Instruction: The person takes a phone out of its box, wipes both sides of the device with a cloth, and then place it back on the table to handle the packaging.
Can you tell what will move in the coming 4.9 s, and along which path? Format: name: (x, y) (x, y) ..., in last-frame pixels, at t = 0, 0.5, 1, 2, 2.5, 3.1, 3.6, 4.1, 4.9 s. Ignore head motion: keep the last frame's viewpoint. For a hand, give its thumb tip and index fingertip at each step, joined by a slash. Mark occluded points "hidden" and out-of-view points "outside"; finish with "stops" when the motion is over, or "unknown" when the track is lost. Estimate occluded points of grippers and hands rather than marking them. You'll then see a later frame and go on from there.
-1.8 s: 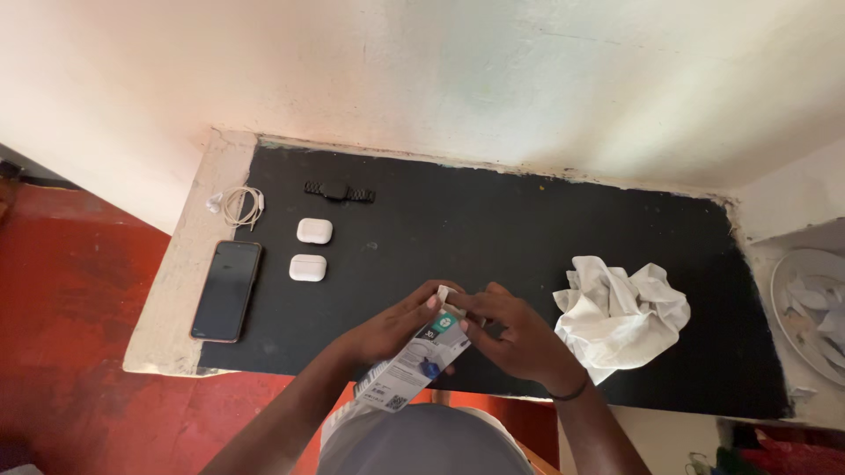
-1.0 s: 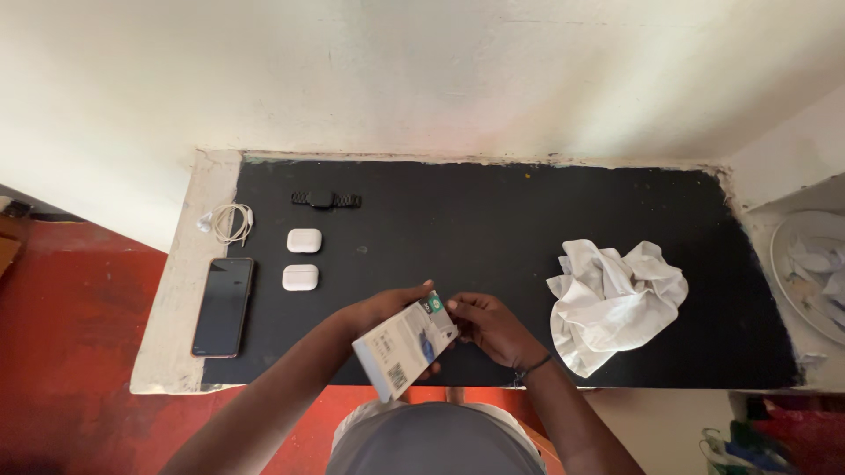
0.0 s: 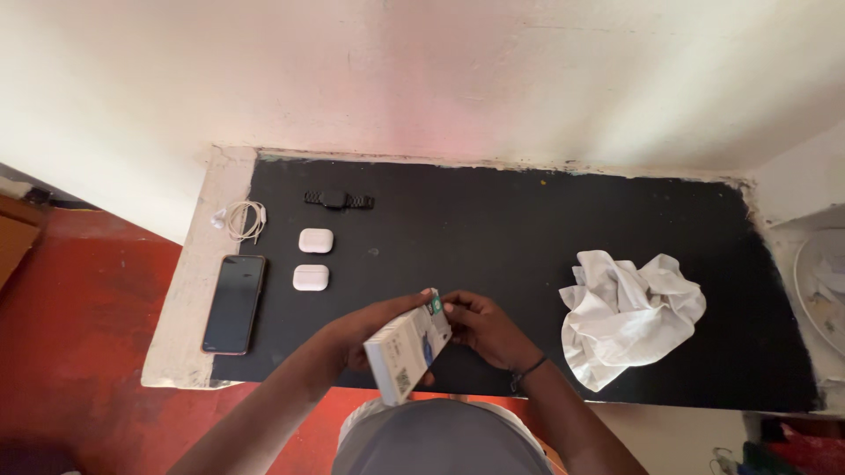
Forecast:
white printed cardboard box: (408, 347) (385, 343) (386, 338) (383, 329) (377, 313) (401, 311) (423, 366) (435, 243) (449, 191)
pink-backed smartphone: hidden hidden (451, 299) (453, 287) (507, 261) (531, 263) (523, 274) (534, 277) (531, 279)
left hand: (425, 290)/(439, 328) (408, 297)/(430, 321) (402, 289)/(430, 318) (395, 284)/(419, 319) (375, 274)/(408, 305) (361, 311)/(431, 290) (349, 376)/(425, 346) (417, 214)/(459, 217) (458, 215)/(483, 173)
right hand: (448, 305)/(436, 308) (449, 323)/(444, 317) (466, 297)/(462, 292) (482, 275)/(474, 269) (551, 254)/(544, 248) (580, 268)/(573, 263) (573, 273)/(564, 269) (586, 282)/(580, 280) (579, 302)/(577, 289)

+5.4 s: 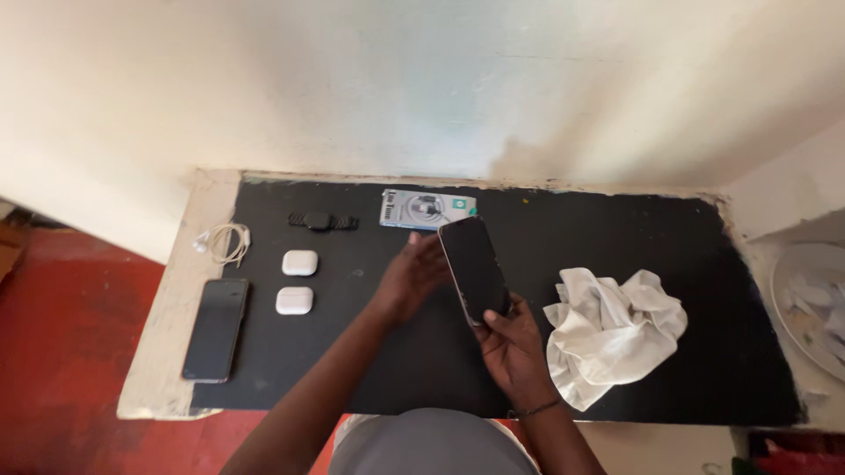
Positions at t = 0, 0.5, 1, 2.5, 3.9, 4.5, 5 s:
pink-backed smartphone: (474, 270) (407, 278) (411, 297) (435, 270) (428, 278) (431, 282) (433, 285)
white cloth: (614, 330) (614, 330) (611, 337) (452, 305) (465, 300) (465, 294) (472, 295)
left hand: (413, 234)/(449, 233) (357, 246)/(422, 242) (368, 253)/(435, 262) (397, 243)/(438, 223) (402, 236)/(442, 220) (410, 247)/(448, 249) (426, 259)/(449, 239)
right hand: (490, 313)/(498, 290) (474, 303)/(472, 297) (571, 289)/(584, 290) (393, 392)/(425, 292) (379, 350)/(419, 255) (388, 327)/(437, 244) (400, 320)/(448, 237)

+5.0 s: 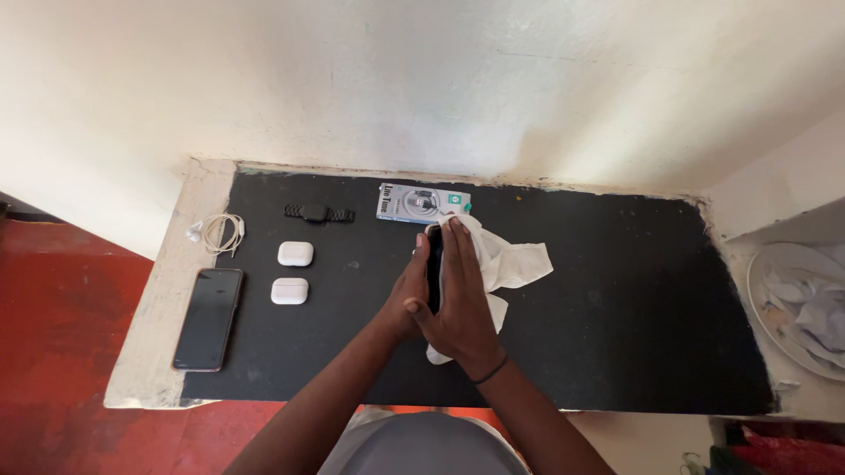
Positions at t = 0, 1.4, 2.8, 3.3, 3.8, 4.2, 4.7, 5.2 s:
pink-backed smartphone: (434, 273) (411, 311) (422, 296) (421, 289) (437, 262) (429, 258) (429, 262) (421, 248)
white cloth: (491, 270) (458, 318) (469, 314) (469, 309) (455, 305) (441, 311) (440, 320) (431, 317)
left hand: (430, 247)/(450, 230) (412, 253)/(441, 274) (425, 238)/(449, 257) (430, 232)/(457, 248) (422, 232)/(450, 230) (424, 230)/(439, 233) (430, 242)/(443, 250) (402, 218)/(424, 228)
right hand: (406, 305)/(452, 226) (429, 252)/(431, 238) (449, 240)/(452, 231) (453, 233)/(454, 220) (473, 246)/(479, 228) (463, 244)/(468, 224) (463, 236)/(458, 218) (446, 254)/(455, 230)

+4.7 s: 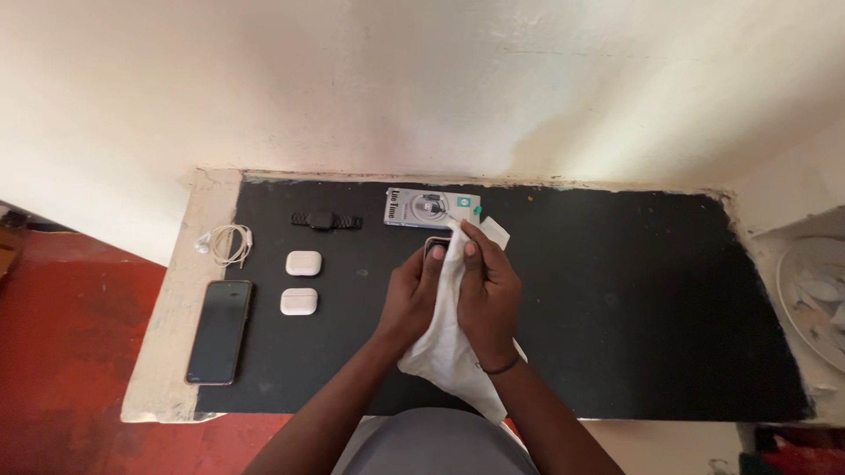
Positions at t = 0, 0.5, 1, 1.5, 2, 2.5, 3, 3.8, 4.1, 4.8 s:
pink-backed smartphone: (437, 270) (428, 257) (415, 243) (424, 243) (405, 240) (402, 243) (405, 279) (419, 291) (430, 299) (424, 293)
white cloth: (449, 330) (440, 327) (434, 321) (442, 312) (439, 322) (436, 317) (472, 318) (452, 332) (454, 337) (460, 327)
left hand: (437, 251)/(451, 257) (408, 228)/(431, 236) (384, 201)/(406, 226) (400, 213)/(423, 232) (366, 206)/(401, 216) (361, 207)/(391, 213) (375, 232)/(423, 238) (403, 239)/(416, 244) (417, 245)/(426, 257) (429, 252)/(412, 258)
right hand: (470, 245)/(464, 226) (454, 262)/(462, 238) (442, 280)/(448, 257) (452, 249)/(459, 225) (443, 286)/(451, 264) (440, 276)/(446, 263) (494, 247)/(486, 244) (428, 257)/(431, 247) (442, 244)/(440, 237) (453, 253)/(449, 251)

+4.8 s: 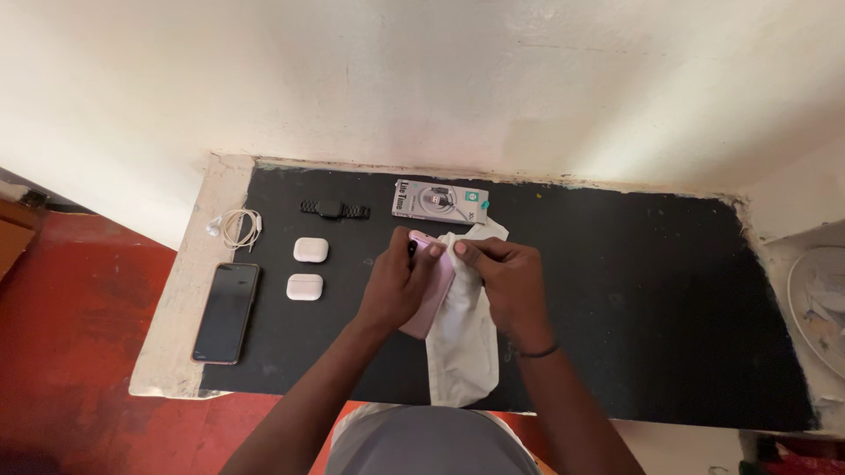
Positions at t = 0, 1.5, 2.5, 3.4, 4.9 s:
pink-backed smartphone: (429, 285) (437, 266) (442, 251) (439, 265) (384, 233)
white cloth: (463, 321) (456, 327) (459, 333) (468, 333) (438, 331)
left hand: (435, 245)/(418, 250) (415, 215)/(420, 229) (432, 235)/(442, 224) (428, 244)/(441, 235) (372, 215)/(381, 187)
right hand: (459, 247)/(456, 245) (456, 242)/(467, 224) (468, 249)/(473, 234) (458, 230)/(462, 214) (433, 259)/(440, 265)

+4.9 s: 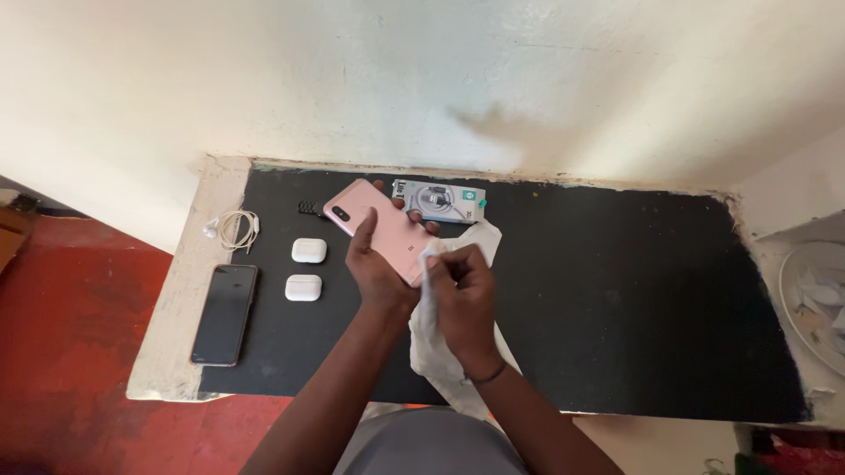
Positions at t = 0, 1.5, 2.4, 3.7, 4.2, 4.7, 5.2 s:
pink-backed smartphone: (383, 232) (400, 225) (407, 247) (427, 243) (424, 239) (423, 265) (429, 271)
white cloth: (437, 330) (435, 313) (451, 331) (489, 296) (482, 283) stops
left hand: (370, 214)/(379, 186) (406, 249)/(400, 177) (399, 233)/(420, 203) (385, 221)/(448, 222) (385, 218)/(465, 230) (391, 220)/(429, 190) (405, 227)/(446, 210)
right hand: (432, 258)/(439, 264) (427, 283)/(438, 289) (444, 295)/(456, 291) (404, 309)/(417, 263) (384, 316)/(418, 251) (379, 344)/(417, 248) (374, 350)/(428, 242)

